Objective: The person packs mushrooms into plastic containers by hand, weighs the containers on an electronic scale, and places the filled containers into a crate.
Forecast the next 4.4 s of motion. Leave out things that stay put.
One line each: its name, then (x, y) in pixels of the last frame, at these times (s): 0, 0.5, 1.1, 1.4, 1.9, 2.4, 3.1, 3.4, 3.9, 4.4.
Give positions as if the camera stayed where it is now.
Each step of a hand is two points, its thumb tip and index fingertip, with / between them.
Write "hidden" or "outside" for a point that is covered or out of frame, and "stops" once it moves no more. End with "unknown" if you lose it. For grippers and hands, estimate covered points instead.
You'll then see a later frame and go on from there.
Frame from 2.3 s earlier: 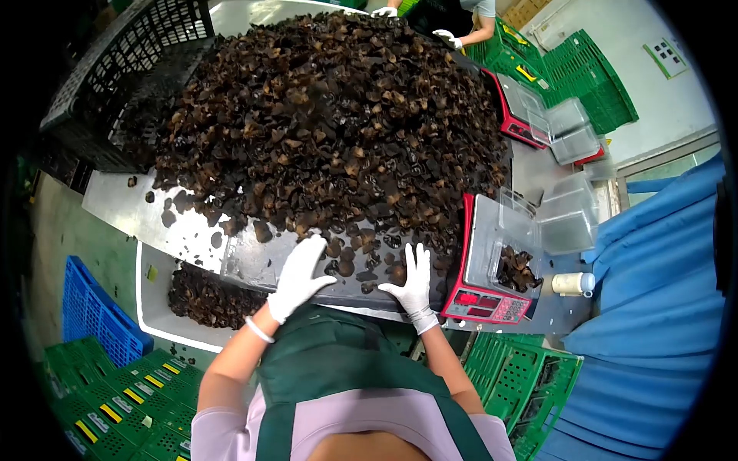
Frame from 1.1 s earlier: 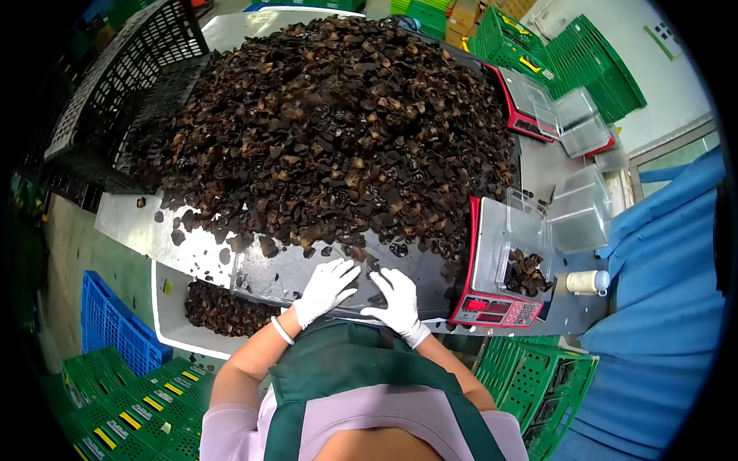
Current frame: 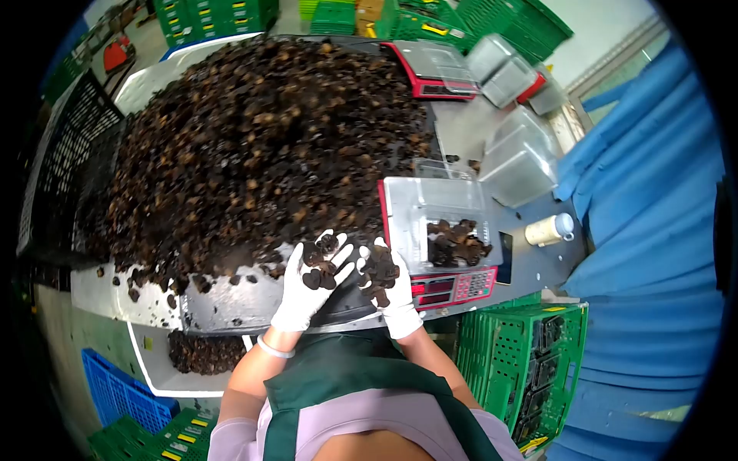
clear plastic clamshell container: (452, 228) (452, 228) (452, 228) (452, 228) (452, 228) (452, 228) (444, 244) (459, 244) (577, 370) hidden
handful of dark mushrooms: (349, 267) (456, 228) (454, 239) (454, 239) (454, 239) (454, 239) (448, 245) (466, 245) (579, 372) hidden
left hand: (299, 243)/(330, 232) (427, 211)/(435, 204) (388, 231)/(391, 223) (376, 263)/(378, 255) (442, 258)/(439, 252) (198, 363)/(196, 349) (417, 273)/(413, 264) (434, 270)/(433, 263) (514, 314)/(524, 299) (473, 293)/(474, 288)
right hand: (393, 249)/(376, 241) (514, 214)/(495, 205) (528, 216)/(515, 212) (501, 230)/(505, 219) (495, 236)/(497, 227) (490, 214)/(493, 200) (480, 265)/(473, 273) (488, 277)/(481, 279) (585, 393)/(584, 393) (559, 358)/(567, 356)

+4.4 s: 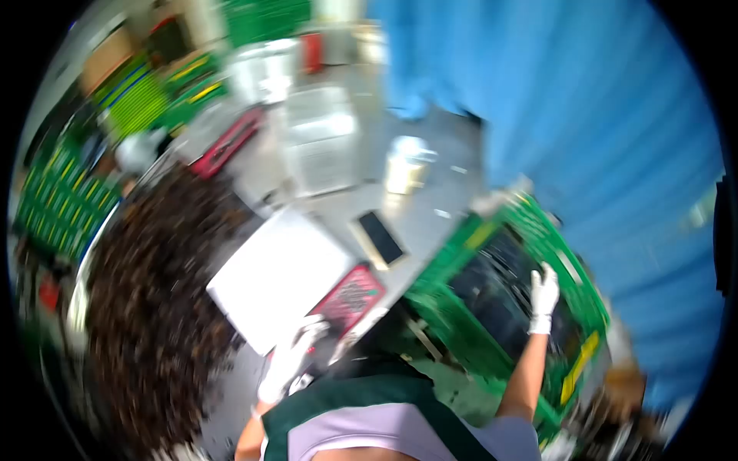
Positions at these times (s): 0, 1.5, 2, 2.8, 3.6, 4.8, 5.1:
handful of dark mushrooms: hidden hidden hidden (227, 411) (238, 414) (221, 330) (254, 282)
left hand: (314, 334)/(321, 323) (187, 421)/(169, 418) (224, 426)/(213, 417) (234, 432)/(207, 422) (249, 433)/(221, 410) (192, 335)/(194, 324) (222, 288)/(231, 277)
right hand: (532, 276)/(541, 265) (188, 400)/(163, 376) (234, 396)/(218, 392) (247, 397)/(226, 380) (253, 424)/(228, 404) (225, 321)/(216, 316) (266, 272)/(259, 267)

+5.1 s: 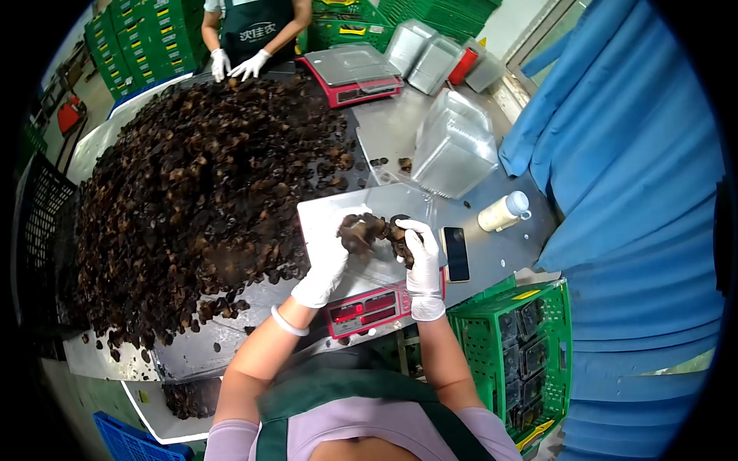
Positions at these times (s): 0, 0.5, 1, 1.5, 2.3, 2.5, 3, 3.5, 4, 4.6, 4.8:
handful of dark mushrooms: (374, 234) (389, 248) (384, 252) stops
handful of dark mushrooms: hidden hidden hidden hidden hidden (236, 297) (266, 300) hidden hidden (269, 301) (278, 301)
left hand: (352, 222)/(365, 217) (358, 228)/(357, 214) (242, 281)/(245, 269) (245, 355)/(237, 349) (217, 320)/(214, 304) (229, 336)/(228, 323) (204, 321)/(201, 319) (160, 389)/(158, 383) (185, 340)/(184, 338) (161, 380)/(158, 377) (167, 370)/(161, 361)
right hand: (404, 233)/(398, 224) (454, 234)/(426, 233) (436, 244)/(430, 248) (267, 338)/(253, 320) (223, 279)/(210, 258) (237, 304)/(223, 287) (262, 303)/(258, 286) (243, 300)/(233, 278) (232, 312)/(216, 296) (256, 293)/(251, 289) (269, 289)/(260, 284)

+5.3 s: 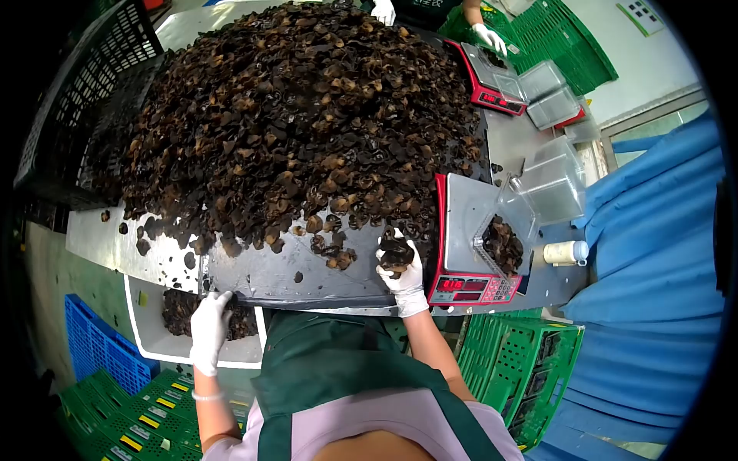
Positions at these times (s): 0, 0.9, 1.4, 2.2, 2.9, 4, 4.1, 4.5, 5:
clear plastic clamshell container: (505, 236) (505, 236) (505, 236) (505, 236) (505, 236) (506, 237) (510, 236) (487, 247) (494, 277)
handful of dark mushrooms: (502, 244) (502, 244) (502, 244) (502, 244) (502, 244) (502, 245) (507, 245) (486, 247) (495, 276)
handful of dark mushrooms: (394, 254) (408, 284) (383, 260) (503, 230) (508, 239) hidden hidden hidden hidden
left hand: (233, 308)/(236, 291) (344, 267)/(341, 252) (268, 260)/(293, 258) (509, 231)/(511, 215) (451, 206)/(450, 193) (474, 236)/(472, 222) (474, 243)/(471, 230) (467, 264)/(461, 257) (464, 265)/(466, 260)
right hand: (412, 241)/(396, 230) (410, 267)/(404, 261) (380, 259)/(375, 248) (539, 241)/(521, 231) unknown

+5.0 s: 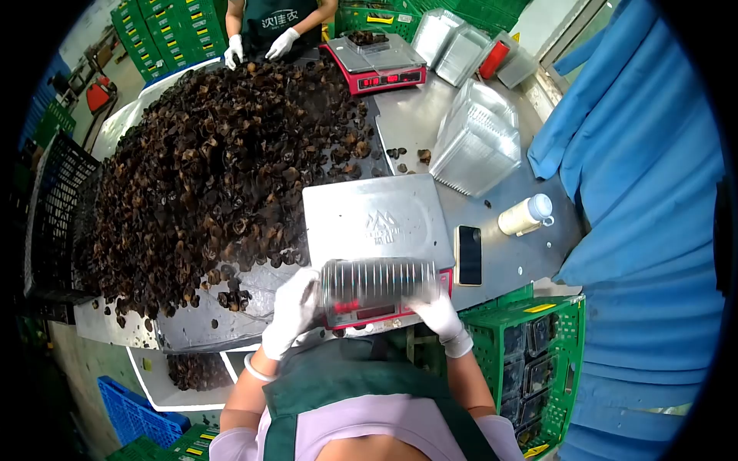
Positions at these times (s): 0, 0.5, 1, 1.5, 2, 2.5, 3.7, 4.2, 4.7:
clear plastic clamshell container: (378, 288) (394, 322) (555, 368) hidden hidden hidden hidden hidden hidden
clear plastic clamshell container: hidden hidden hidden hidden hidden (470, 144) (375, 231) stops
handful of dark mushrooms: (378, 286) (395, 317) (554, 370) hidden hidden hidden hidden hidden hidden
left hand: (321, 286)/(320, 280) (364, 277)/(372, 273) (431, 390)/(441, 383) (412, 377)/(427, 371) (342, 339)/(360, 326) (231, 349)/(241, 340) (230, 317)/(225, 302) (175, 289)/(174, 278) (57, 351)/(57, 357)
right hand: (411, 289)/(405, 273) (441, 308)/(437, 280) (559, 382)/(556, 380) (531, 412)/(547, 412) (499, 166)/(518, 143) (494, 143)/(504, 148) (250, 266)/(242, 260) (258, 285)/(256, 276) (234, 303)/(235, 294)

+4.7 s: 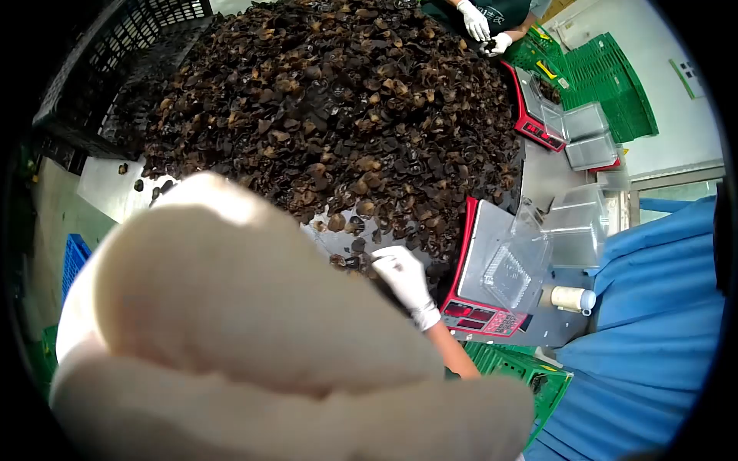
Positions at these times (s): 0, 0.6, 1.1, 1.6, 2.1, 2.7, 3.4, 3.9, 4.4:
left hand: (225, 428)/outside outside unknown
right hand: (373, 270)/(374, 260) (382, 254)/(380, 248) (372, 305)/(381, 283) (383, 257)/(392, 237) (388, 225)/(395, 220) (297, 304)/(287, 288) (378, 243)/(383, 233) (347, 224)/(349, 216) (387, 257)/(386, 241)

